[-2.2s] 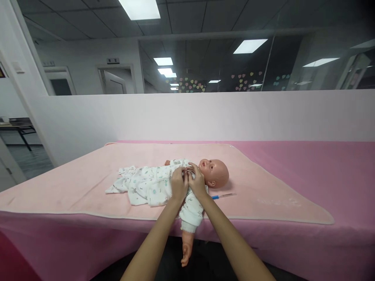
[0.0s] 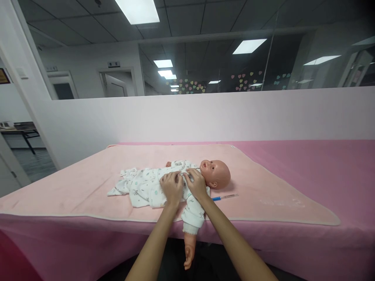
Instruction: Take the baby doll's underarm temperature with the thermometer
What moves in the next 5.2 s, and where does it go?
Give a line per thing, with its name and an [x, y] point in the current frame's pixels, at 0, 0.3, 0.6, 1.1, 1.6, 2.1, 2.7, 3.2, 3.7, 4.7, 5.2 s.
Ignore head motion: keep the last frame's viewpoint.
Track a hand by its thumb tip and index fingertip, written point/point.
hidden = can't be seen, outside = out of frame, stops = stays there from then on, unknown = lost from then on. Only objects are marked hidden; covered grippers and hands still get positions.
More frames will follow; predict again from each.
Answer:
white patterned baby onesie: [159, 188] [160, 188] [160, 187] [160, 188] [160, 188] [159, 188] [170, 187] stops
left hand: [180, 175]/[182, 174] [180, 175]/[182, 174] [180, 176]/[181, 174] [180, 177]/[180, 173] [181, 176]/[180, 173] [178, 177]/[179, 173] [164, 184]/[167, 182] [165, 181]/[168, 180] [167, 182]/[169, 181] [154, 180]/[157, 174] [185, 171]/[184, 173]
right hand: [186, 174]/[184, 174] [186, 174]/[185, 174] [187, 174]/[185, 174] [187, 174]/[186, 174] [187, 174]/[186, 175] [187, 175]/[186, 175] [188, 174]/[186, 175] [188, 174]/[187, 176] [189, 174]/[187, 175] [199, 186]/[192, 182] [237, 196]/[232, 197]

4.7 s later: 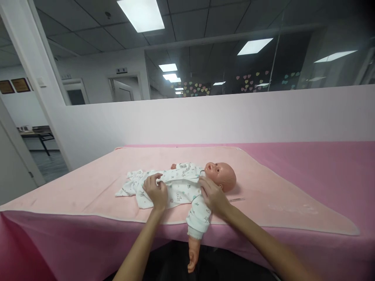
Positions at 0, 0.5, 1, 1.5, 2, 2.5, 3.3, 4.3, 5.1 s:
blue-capped pen-style thermometer: [236, 200] [230, 201] [214, 165] hidden hidden hidden hidden hidden hidden
left hand: [160, 182]/[163, 175] [190, 173]/[189, 175] [184, 156]/[182, 155] [188, 161]/[186, 159] [170, 176]/[173, 174] [187, 165]/[185, 163] [185, 164]/[179, 169] stops
right hand: [205, 188]/[197, 184] [244, 200]/[239, 200] [227, 164]/[224, 165] [193, 164]/[191, 162] [204, 170]/[204, 172] [221, 160]/[218, 162] [226, 166]/[216, 167] stops

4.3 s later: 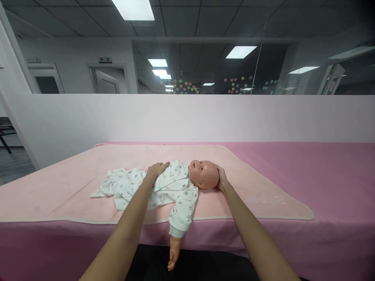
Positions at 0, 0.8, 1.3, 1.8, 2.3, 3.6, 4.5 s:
right hand: [212, 164]/[201, 165] [211, 165]/[201, 165] [210, 166]/[201, 165] [215, 164]/[205, 165] [214, 165]/[204, 166] [217, 164]/[209, 164] [216, 164]/[208, 164]

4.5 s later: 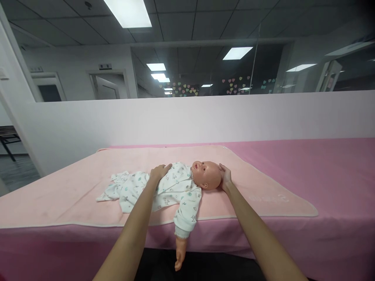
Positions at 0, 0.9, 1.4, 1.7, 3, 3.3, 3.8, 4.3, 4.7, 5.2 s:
blue-capped pen-style thermometer: hidden hidden hidden hidden [204, 178] [225, 203] stops
white patterned baby onesie: [165, 190] [165, 190] [165, 190] [165, 193] [156, 189] stops
left hand: [171, 164]/[167, 168] [171, 165]/[168, 169] [173, 163]/[174, 160] [191, 180]/[189, 177] [188, 172]/[188, 173] [186, 169]/[187, 170] [185, 169]/[185, 166] [184, 169]/[187, 167] [185, 172]/[187, 169] [184, 174]/[185, 172]
right hand: [219, 164]/[210, 165] [219, 164]/[212, 164] [215, 165]/[205, 166] [216, 164]/[210, 166] [223, 182]/[220, 186] [242, 206]/[239, 205] [184, 182]/[179, 182] [185, 178]/[179, 178] [187, 175]/[182, 172] [187, 175]/[183, 174]

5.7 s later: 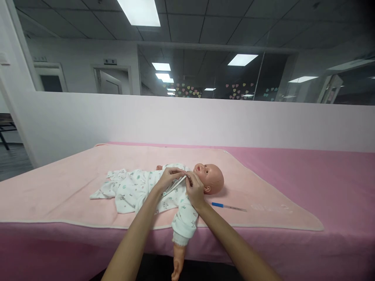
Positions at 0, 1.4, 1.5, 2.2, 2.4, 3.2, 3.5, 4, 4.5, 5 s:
left hand: [185, 174]/[186, 173] [181, 178]/[184, 173] [181, 179]/[184, 174] [172, 188]/[175, 181] [172, 188]/[175, 183] [174, 186]/[177, 183] [173, 185]/[175, 182] [173, 185]/[174, 184] stops
right hand: [188, 178]/[183, 174] [185, 178]/[184, 176] [189, 177]/[186, 176] [178, 187]/[173, 183] [179, 186]/[176, 185] [181, 179]/[177, 180] [176, 184]/[175, 180] [178, 182]/[176, 183] stops

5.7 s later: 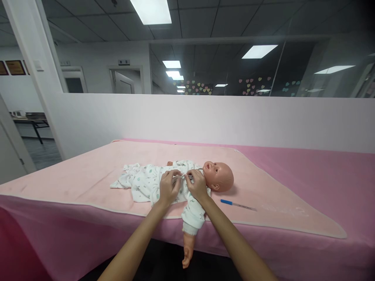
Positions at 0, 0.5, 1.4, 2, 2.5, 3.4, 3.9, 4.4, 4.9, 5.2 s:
left hand: [178, 178]/[181, 175] [181, 178]/[183, 178] [182, 180]/[182, 178] [167, 183]/[171, 179] [163, 180]/[169, 176] [170, 181]/[173, 179] [169, 181]/[172, 178] [168, 181]/[171, 178] [166, 183]/[172, 180] [171, 185]/[174, 180]
right hand: [187, 175]/[186, 177] [187, 176]/[186, 179] [188, 179]/[184, 178] [174, 183]/[170, 183] [170, 184]/[167, 181] [173, 179]/[171, 181] [173, 179]/[171, 181] [173, 179]/[172, 182] [175, 183]/[173, 184] [176, 184]/[174, 185]

